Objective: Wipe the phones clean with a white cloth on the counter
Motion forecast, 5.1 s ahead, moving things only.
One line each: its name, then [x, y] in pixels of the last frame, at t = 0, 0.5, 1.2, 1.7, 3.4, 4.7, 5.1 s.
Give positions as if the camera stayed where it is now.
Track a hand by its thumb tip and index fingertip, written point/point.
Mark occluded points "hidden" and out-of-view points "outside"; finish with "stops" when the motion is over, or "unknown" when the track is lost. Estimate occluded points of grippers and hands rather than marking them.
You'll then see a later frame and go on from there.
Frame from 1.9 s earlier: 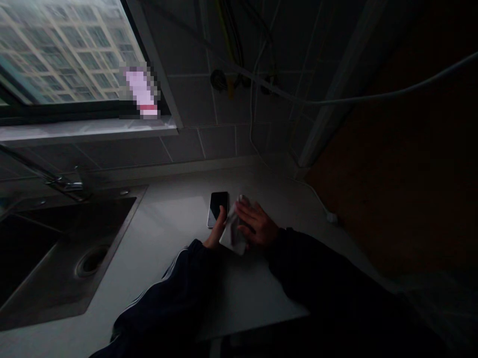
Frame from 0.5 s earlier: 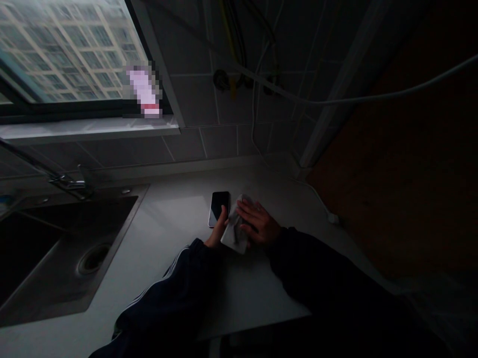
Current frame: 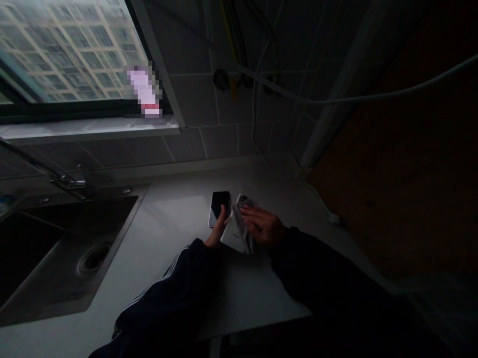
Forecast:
white cloth: [244, 221] [247, 212] [245, 210] [246, 211] [251, 205] [238, 223] [246, 209]
right hand: [246, 223]/[237, 216] [245, 219]/[240, 205] [243, 222]/[239, 204] [243, 223]/[241, 201] [241, 225]/[239, 206] [236, 239]/[227, 223] [240, 229]/[234, 215]

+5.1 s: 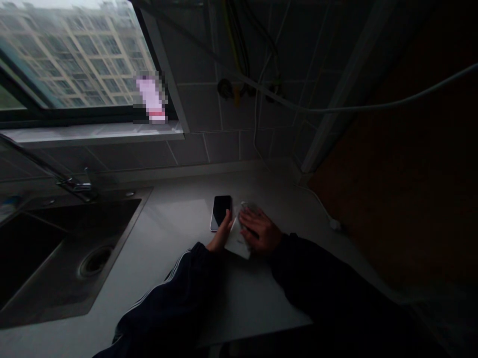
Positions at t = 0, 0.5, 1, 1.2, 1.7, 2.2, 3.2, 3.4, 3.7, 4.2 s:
white-backed smartphone: [241, 233] [242, 236] [242, 234] [242, 233] [239, 229] [236, 225] [234, 222] [238, 225] [240, 229] [233, 221]
white cloth: [247, 214] [249, 216] [248, 217] [240, 226] [244, 221] [241, 215] [236, 234] [238, 216] [236, 206] [239, 235]
left hand: [231, 211]/[247, 212] [232, 211]/[251, 215] [232, 211]/[249, 214] [230, 211]/[244, 212] [229, 208]/[246, 209] [223, 212]/[238, 205] [213, 214]/[237, 208] [218, 213]/[238, 207] [220, 212]/[236, 205] [211, 212]/[237, 205]
right hand: [241, 233]/[235, 219] [244, 228]/[240, 212] [245, 227]/[240, 212] [239, 236]/[233, 221] [243, 228]/[235, 218] [241, 228]/[232, 217] [235, 263]/[224, 248] [236, 243]/[227, 225] [226, 214]/[222, 203] [240, 267]/[230, 245]

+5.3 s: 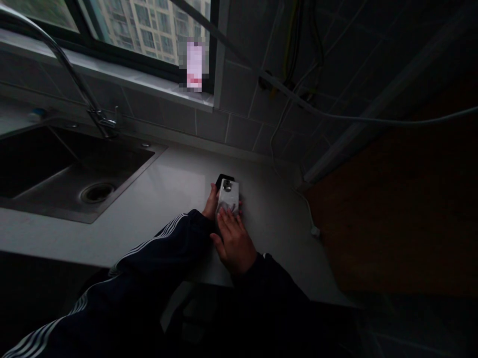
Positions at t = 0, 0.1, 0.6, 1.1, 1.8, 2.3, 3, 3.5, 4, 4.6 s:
white-backed smartphone: [229, 199] [228, 199] [230, 198] [236, 202] [235, 208] [230, 199] [229, 195] [236, 188] [237, 192] [243, 201]
white cloth: [228, 211] [226, 211] [229, 211] [241, 202] [240, 192] [228, 214] [225, 201] [240, 210] [237, 221] [251, 222]
left hand: [214, 185]/[239, 188] [214, 185]/[239, 190] [216, 185]/[239, 187] [230, 189]/[244, 191] [232, 193]/[245, 196] [217, 185]/[239, 190] [214, 185]/[240, 189] [219, 182]/[229, 179] [235, 198]/[226, 181] [239, 199]/[232, 181]
right hand: [209, 235]/[216, 214] [203, 237]/[213, 213] [206, 236]/[217, 213] [235, 204]/[241, 190] [245, 187]/[240, 182] [216, 240]/[215, 221] [219, 220]/[216, 204] [246, 207]/[245, 201] [237, 210]/[237, 213] [246, 204]/[246, 213]

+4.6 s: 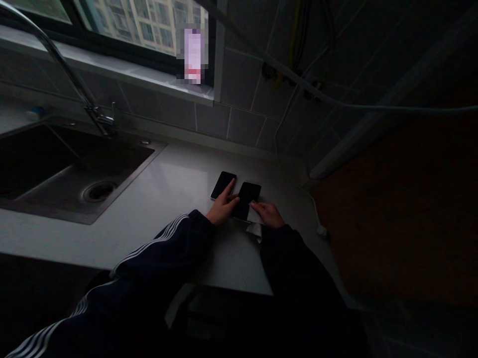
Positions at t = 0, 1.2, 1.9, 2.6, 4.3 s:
white-backed smartphone: [246, 200] [251, 195] [255, 179] stops
black smartphone with silver rim: [223, 185] [223, 185] [228, 185] hidden [249, 199]
white cloth: [255, 221] [255, 225] [265, 197] [256, 196] [247, 192]
left hand: [242, 198]/[234, 179] [247, 214]/[243, 185] [233, 194]/[220, 170] unknown
right hand: [249, 203]/[249, 212] [249, 207]/[252, 202] [266, 194]/[269, 196] [263, 193]/[263, 198] [250, 212]/[246, 207]

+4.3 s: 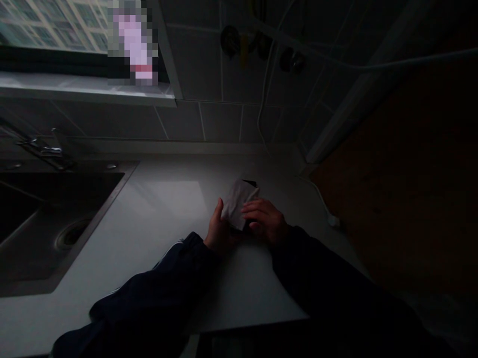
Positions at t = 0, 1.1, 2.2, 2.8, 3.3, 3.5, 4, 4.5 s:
white cloth: [239, 201] [240, 214] [240, 214] [237, 218] [238, 219] [244, 205] [240, 217] [242, 208]
left hand: [223, 198]/[247, 198] [215, 199]/[246, 201] [213, 198]/[242, 199] [212, 198]/[243, 198] [214, 198]/[244, 200] [216, 197]/[245, 198] stops
right hand: [248, 226]/[242, 220] [236, 247]/[228, 217] [243, 250]/[230, 229] [245, 243]/[232, 227] [239, 248]/[228, 226] [242, 229]/[234, 210] [235, 251]/[225, 224] [238, 235]/[232, 211]

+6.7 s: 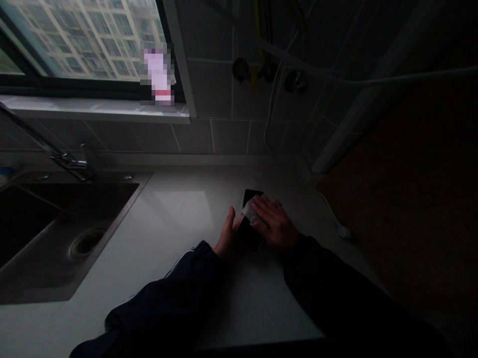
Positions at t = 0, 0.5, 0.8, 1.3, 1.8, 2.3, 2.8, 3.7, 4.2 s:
white cloth: [255, 210] [256, 211] [249, 226] [251, 224] [253, 215] [255, 219] [249, 222] stops
right hand: [254, 227]/[248, 208] [254, 227]/[248, 210] [247, 249]/[237, 230] [247, 248]/[237, 230] [251, 234]/[242, 219] [250, 237]/[241, 220] [244, 254]/[235, 234] [250, 240]/[239, 223] [247, 250]/[237, 229]

